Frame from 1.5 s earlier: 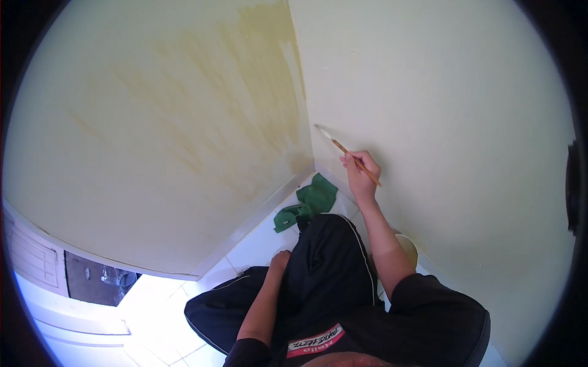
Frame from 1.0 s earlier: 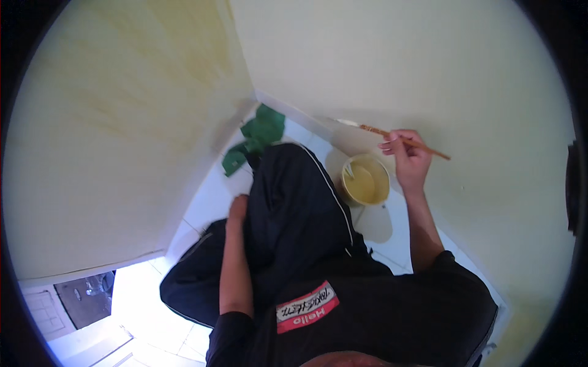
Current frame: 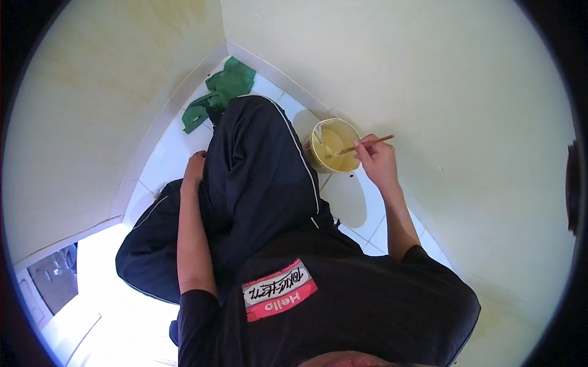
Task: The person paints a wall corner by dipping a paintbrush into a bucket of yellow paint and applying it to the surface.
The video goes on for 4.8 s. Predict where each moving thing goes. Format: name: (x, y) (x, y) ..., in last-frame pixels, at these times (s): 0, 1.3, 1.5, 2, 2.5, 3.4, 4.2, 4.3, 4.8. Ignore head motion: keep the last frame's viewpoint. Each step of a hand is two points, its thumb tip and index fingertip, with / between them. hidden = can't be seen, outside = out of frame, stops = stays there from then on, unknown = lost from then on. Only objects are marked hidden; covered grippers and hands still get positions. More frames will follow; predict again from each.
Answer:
wooden-handled paintbrush: (360, 147) (365, 123) (369, 130) (378, 133) (365, 125) (374, 128) (348, 69) (332, 51) outside
right hand: (358, 143)/(360, 147) (361, 118)/(363, 121) (363, 127)/(364, 128) (370, 129)/(371, 131) (356, 117)/(359, 126) (368, 116)/(368, 125) (360, 74)/(360, 71) (342, 54)/(341, 52) outside

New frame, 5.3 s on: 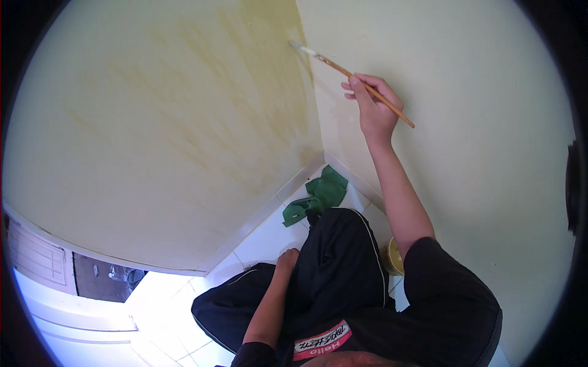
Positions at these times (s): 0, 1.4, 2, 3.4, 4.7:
wooden-handled paintbrush: (354, 78) (353, 112) (353, 108) (353, 121) (354, 122)
right hand: (355, 80)/(355, 78) (355, 111)/(354, 110) (354, 109)/(353, 108) (357, 121)/(355, 121) (356, 126)/(355, 122)

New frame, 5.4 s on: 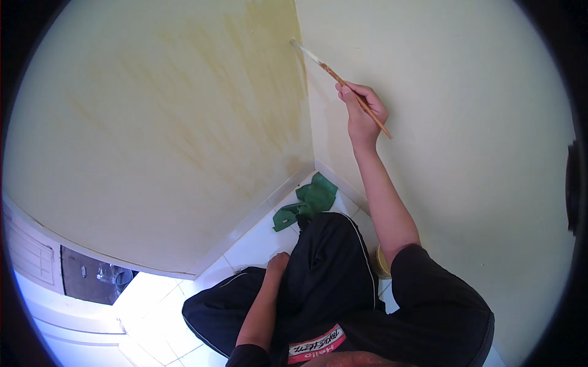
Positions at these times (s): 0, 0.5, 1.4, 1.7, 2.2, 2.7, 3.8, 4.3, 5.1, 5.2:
wooden-handled paintbrush: (344, 84) (354, 143) (430, 258) (413, 262) (412, 262) (438, 247) (444, 249) (442, 253) stops
right hand: (347, 91)/(347, 88) (357, 145)/(356, 144) (428, 255)/(428, 255) (411, 260)/(411, 262) (410, 261)/(410, 262) (432, 245)/(434, 245) (438, 246)/(441, 247) (439, 253)/(439, 252) (437, 256)/(438, 256) (436, 257)/(436, 256)

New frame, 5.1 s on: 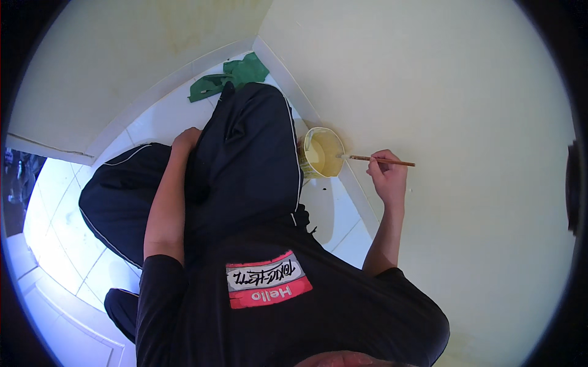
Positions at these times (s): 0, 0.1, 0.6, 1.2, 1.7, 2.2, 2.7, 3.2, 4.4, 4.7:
wooden-handled paintbrush: (375, 160) (377, 160) (382, 174) (394, 173) (394, 183) (366, 179) (371, 180) (369, 183) (366, 179) (374, 178)
left hand: (205, 136)/(198, 138) (205, 136)/(198, 138) (204, 133)/(196, 136) (280, 102)/(273, 101) (297, 142)/(293, 142) (297, 112)/(291, 107) (199, 111)/(192, 116) (199, 115)/(188, 130) (200, 116)/(190, 130) unknown
right hand: (372, 159)/(373, 160) (372, 160)/(371, 160) (377, 169)/(376, 167) (397, 172)/(396, 172) (389, 178)/(389, 179) (363, 175)/(365, 174) (368, 177)/(370, 176) (367, 181)/(369, 180) (367, 177)/(368, 177) (371, 173)/(372, 175)

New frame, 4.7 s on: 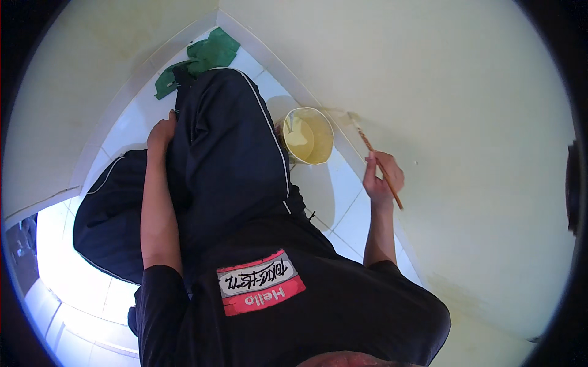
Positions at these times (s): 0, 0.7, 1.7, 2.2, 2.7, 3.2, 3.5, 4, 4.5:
wooden-handled paintbrush: (375, 158) (355, 149) (365, 147) (350, 144) (380, 173) (367, 179) (380, 182) (367, 176) (368, 171)
right hand: (371, 153)/(372, 155) (353, 144)/(354, 146) (360, 142)/(361, 143) (350, 140)/(351, 141) (379, 170)/(378, 172) (364, 173)/(367, 173) (375, 176)/(378, 174) (365, 173)/(368, 171) (362, 168)/(364, 167)

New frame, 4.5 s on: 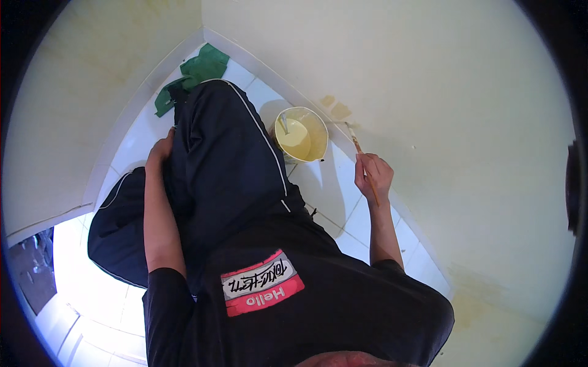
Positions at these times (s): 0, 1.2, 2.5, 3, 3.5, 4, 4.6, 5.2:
wooden-handled paintbrush: (363, 161) (375, 168) (364, 171) (376, 174) (382, 167) (329, 146) (349, 140) (336, 139)
right hand: (357, 158)/(358, 157) (371, 165)/(372, 170) (362, 168)/(366, 170) (368, 166)/(371, 169) (375, 161)/(376, 162) (319, 145)/(321, 145) (338, 136)/(341, 138) (328, 137)/(331, 140)

